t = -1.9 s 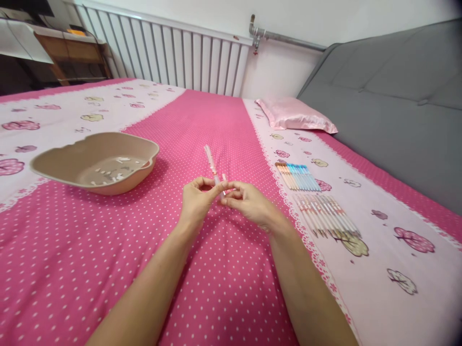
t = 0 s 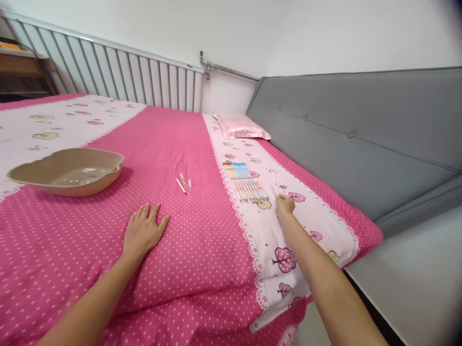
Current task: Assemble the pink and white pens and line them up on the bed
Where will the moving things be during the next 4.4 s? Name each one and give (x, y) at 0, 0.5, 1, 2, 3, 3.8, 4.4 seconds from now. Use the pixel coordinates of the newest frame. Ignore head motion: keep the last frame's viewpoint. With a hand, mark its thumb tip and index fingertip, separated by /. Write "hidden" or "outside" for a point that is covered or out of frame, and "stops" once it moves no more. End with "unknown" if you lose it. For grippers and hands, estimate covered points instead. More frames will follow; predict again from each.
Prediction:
assembled pink and white pen: (276, 185) (270, 192) (268, 192) stops
translucent white pen grip: (190, 183) (190, 183) (190, 183) (190, 183) (190, 183) (192, 187) (178, 176)
clear pink pen cap: (191, 187) (191, 187) (191, 187) (191, 187) (191, 187) (194, 193) (175, 181)
left hand: (167, 216)/(157, 205) (167, 216)/(157, 204) (167, 216)/(157, 205) (167, 216)/(158, 205) (166, 218)/(156, 207) (164, 204)/(162, 199) (180, 185)/(180, 181)

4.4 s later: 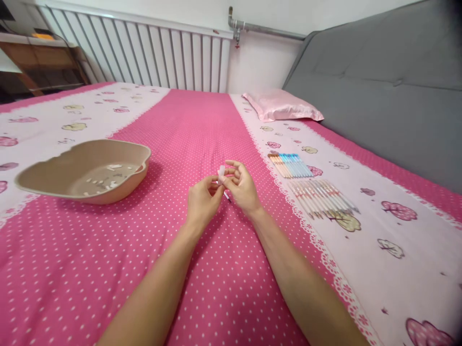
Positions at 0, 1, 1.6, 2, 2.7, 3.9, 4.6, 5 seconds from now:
white pen refill: (227, 197) (238, 154) (242, 148) (237, 154) (235, 157) (199, 171) stops
translucent white pen grip: (221, 173) hidden (230, 180) (229, 183) (227, 181) (201, 176) stops
clear pink pen cap: (219, 182) hidden (226, 189) (227, 192) (225, 189) hidden hidden hidden
right hand: (219, 176)/(225, 163) (234, 169)/(231, 162) (236, 165)/(237, 160) (232, 169)/(235, 156) (232, 172)/(239, 136) (221, 192)/(220, 188) (233, 186)/(228, 184) (226, 187)/(225, 183)

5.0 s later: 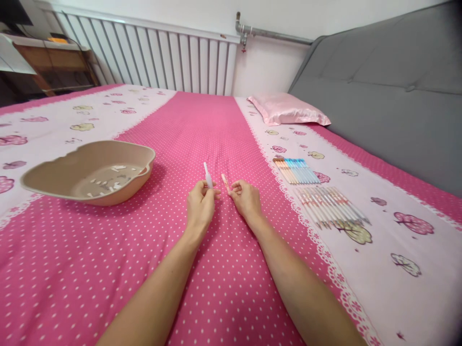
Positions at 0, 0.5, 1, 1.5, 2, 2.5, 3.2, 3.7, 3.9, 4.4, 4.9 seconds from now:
white pen refill: (208, 176) (209, 176) (210, 177) (211, 177) (214, 177) (233, 187) (230, 186) stops
translucent white pen grip: (209, 181) (209, 181) (210, 181) (212, 181) (215, 182) (231, 191) (229, 189) stops
pink pen barrel: (226, 184) (225, 182) (233, 181) (237, 180) (235, 181) (246, 171) (239, 167) (241, 166) stops
left hand: (213, 191)/(216, 186) (214, 191)/(217, 187) (214, 191)/(217, 187) (215, 192)/(219, 187) (218, 192)/(221, 189) (227, 200)/(233, 207) (227, 199)/(232, 206) (229, 197)/(233, 197) (229, 198)/(234, 197) (226, 198)/(232, 193) (225, 194)/(231, 192)
right hand: (230, 192)/(230, 188) (229, 195)/(222, 189) (231, 189)/(230, 184) (241, 178)/(244, 176) (238, 178)/(239, 177) (241, 175)/(242, 172) (232, 179)/(230, 173) (232, 180)/(229, 177) stops

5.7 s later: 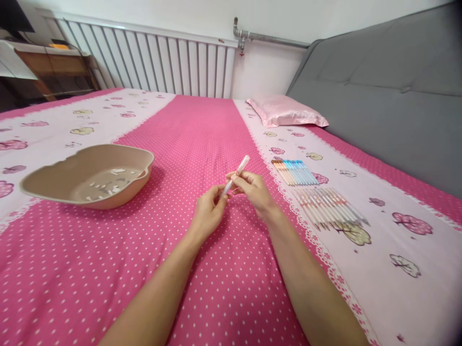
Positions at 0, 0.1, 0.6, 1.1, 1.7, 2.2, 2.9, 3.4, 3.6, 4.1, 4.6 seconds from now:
pink pen barrel: (241, 166) (241, 166) (241, 166) (241, 166) (241, 166) (242, 165) (240, 162) (248, 161) (256, 163) (247, 180) (238, 182)
left hand: (229, 195)/(232, 190) (228, 195)/(232, 190) (228, 195)/(233, 189) (230, 196)/(234, 190) (230, 196)/(232, 188) (232, 195)/(236, 186) (235, 194)/(241, 193) (234, 197)/(238, 190) (233, 201)/(237, 194) (232, 201)/(235, 196) (236, 203)/(228, 193)
right hand: (231, 176)/(227, 179) (233, 173)/(226, 179) (232, 176)/(226, 179) (231, 176)/(226, 180) (231, 176)/(228, 181) (232, 176)/(228, 180) (234, 176)/(230, 179) (241, 167)/(238, 171) (247, 166)/(246, 170) (236, 184)/(239, 188) (225, 186)/(227, 187)

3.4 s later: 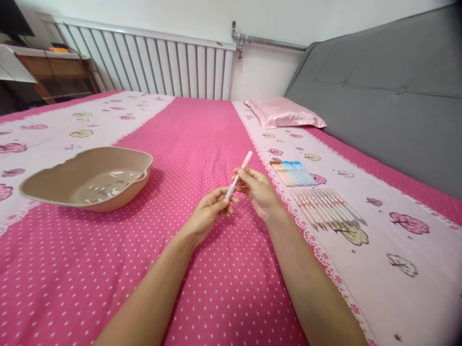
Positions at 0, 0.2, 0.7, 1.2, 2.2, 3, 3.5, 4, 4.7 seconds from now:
white pen refill: (233, 186) (233, 190) (228, 192) (228, 189) (230, 182) (247, 173) (249, 171) (243, 178) (238, 180)
translucent white pen grip: (230, 192) (230, 194) (227, 194) (228, 192) (228, 187) (244, 175) (246, 173) (242, 180) (237, 181)
pink pen barrel: (245, 162) (254, 165) (245, 181) (237, 184) (215, 191) stops
clear pink pen cap: (225, 203) (226, 204) (223, 204) (225, 201) (223, 197) (225, 184) (224, 182) (220, 185) (227, 185)
left hand: (232, 199)/(236, 192) (232, 202)/(235, 196) (231, 202)/(233, 198) (235, 204)/(226, 194) (230, 194)/(229, 201) (227, 195)/(230, 196) (226, 197)/(231, 193) (222, 194)/(225, 197) (230, 197)/(229, 197)
right hand: (239, 169)/(236, 173) (245, 167)/(244, 172) (234, 185)/(237, 189) (223, 187)/(225, 189) (231, 178)/(233, 183) (251, 165)/(257, 170) (254, 164)/(259, 169) (246, 170)/(251, 173) (240, 172)/(245, 171)

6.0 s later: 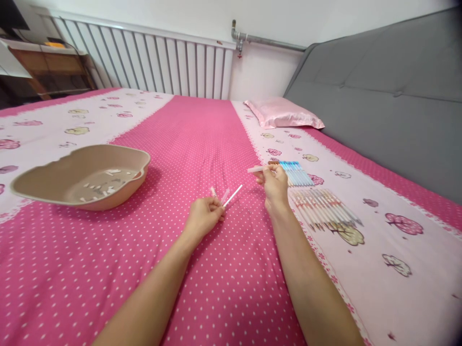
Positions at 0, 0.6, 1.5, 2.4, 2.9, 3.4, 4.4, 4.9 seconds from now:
translucent white pen grip: (256, 169) (235, 179) (236, 180) (231, 181) (233, 181) (230, 180) (227, 177) (226, 177)
left hand: (227, 211)/(225, 211) (219, 201)/(221, 200) (222, 201)/(225, 201) (232, 198)/(224, 192) (234, 198)/(234, 206) (233, 194)/(235, 208) (225, 193)/(230, 202) (225, 192)/(228, 202)
right hand: (263, 166)/(267, 168) (242, 172)/(245, 174) (240, 172)/(244, 173) (229, 180)/(226, 180) (232, 172)/(230, 180) (226, 170)/(222, 185) (222, 173)/(219, 187) (217, 179)/(218, 190)

